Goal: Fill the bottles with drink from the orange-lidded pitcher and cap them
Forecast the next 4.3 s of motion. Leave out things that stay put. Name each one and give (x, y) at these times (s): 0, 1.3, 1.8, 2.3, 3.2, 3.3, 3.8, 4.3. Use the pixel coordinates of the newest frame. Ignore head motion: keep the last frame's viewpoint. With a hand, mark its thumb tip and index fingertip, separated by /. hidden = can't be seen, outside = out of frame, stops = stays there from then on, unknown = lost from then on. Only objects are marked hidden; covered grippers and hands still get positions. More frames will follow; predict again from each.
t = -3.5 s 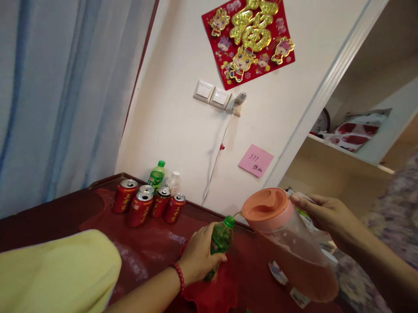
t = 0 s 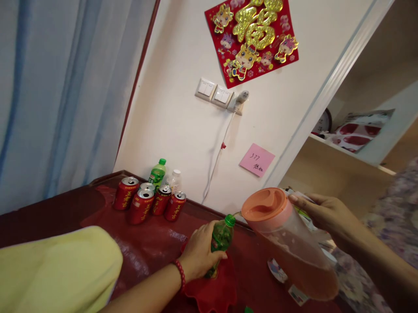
clear pitcher with orange lid: (291, 243) hidden (290, 243) (290, 242) (291, 236) stops
left hand: (224, 256)/(223, 225) (223, 255)/(223, 226) (224, 256)/(224, 225) (223, 255)/(223, 226) (220, 249)/(223, 222) (221, 249)/(222, 221) stops

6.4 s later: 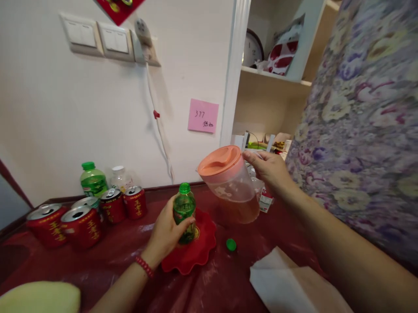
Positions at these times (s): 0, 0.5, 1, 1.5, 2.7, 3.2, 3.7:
clear pitcher with orange lid: (231, 184) (236, 194) stops
green bottle cap: (231, 245) (231, 245) (231, 245) (231, 245) (214, 241) (204, 191) (185, 189)
left hand: (192, 215)/(182, 195) (195, 213)/(183, 195) (194, 214)/(183, 196) (195, 212)/(184, 196) (191, 216)/(180, 196) (188, 220)/(181, 197) (186, 225)/(182, 197)
right hand: (243, 153)/(260, 167) (257, 177)/(261, 192) (265, 182)/(263, 195) (310, 183)/(303, 185) (220, 250)/(206, 250) (204, 196)/(206, 194) (180, 192)/(184, 189)

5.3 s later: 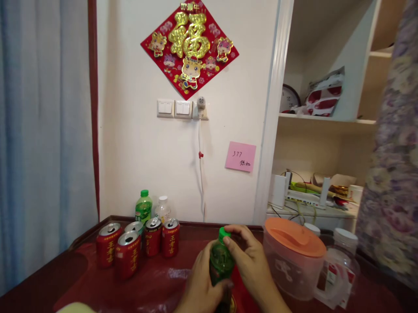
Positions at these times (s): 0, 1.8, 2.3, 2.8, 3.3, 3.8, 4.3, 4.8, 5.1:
green plastic bottle: (221, 271) hidden (222, 273) (224, 275) (225, 274) (225, 271) (233, 256) (305, 280) outside
green bottle cap: (224, 232) (223, 229) (225, 233) (228, 234) (226, 233) (231, 226) (229, 211) (317, 191) outside
right hand: (226, 238)/(223, 232) (225, 239)/(223, 226) (227, 234)/(223, 228) (227, 236)/(229, 228) (217, 268)/(220, 246) (217, 253)/(223, 243) (214, 246)/(224, 228) (288, 248)/(280, 204) outside

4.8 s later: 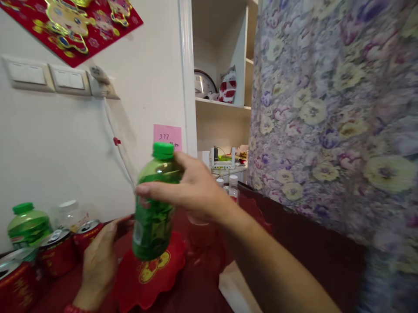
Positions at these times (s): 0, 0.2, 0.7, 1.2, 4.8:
green plastic bottle: (155, 206) (239, 190) (252, 203) (247, 204) (247, 205)
green bottle cap: (163, 150) (247, 144) (255, 179) (248, 182) (248, 183)
left hand: (116, 221)/(128, 220) (116, 220)/(129, 217) (116, 219)/(120, 212) (119, 224)/(120, 219) (138, 223)/(132, 216)
right hand: (134, 190)/(149, 167) (233, 172)/(231, 161) (247, 192)/(251, 186) (242, 193)/(244, 185) (245, 212)/(246, 195)

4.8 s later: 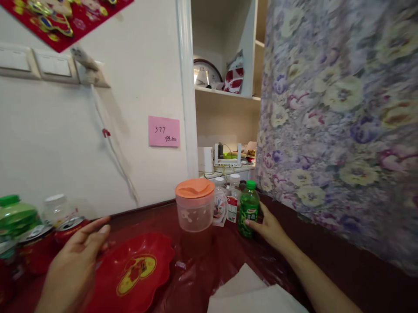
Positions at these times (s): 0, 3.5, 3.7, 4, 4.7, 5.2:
clear bottle with white cap: (60, 213) (60, 213) (60, 213) (60, 213) (60, 213) (57, 202)

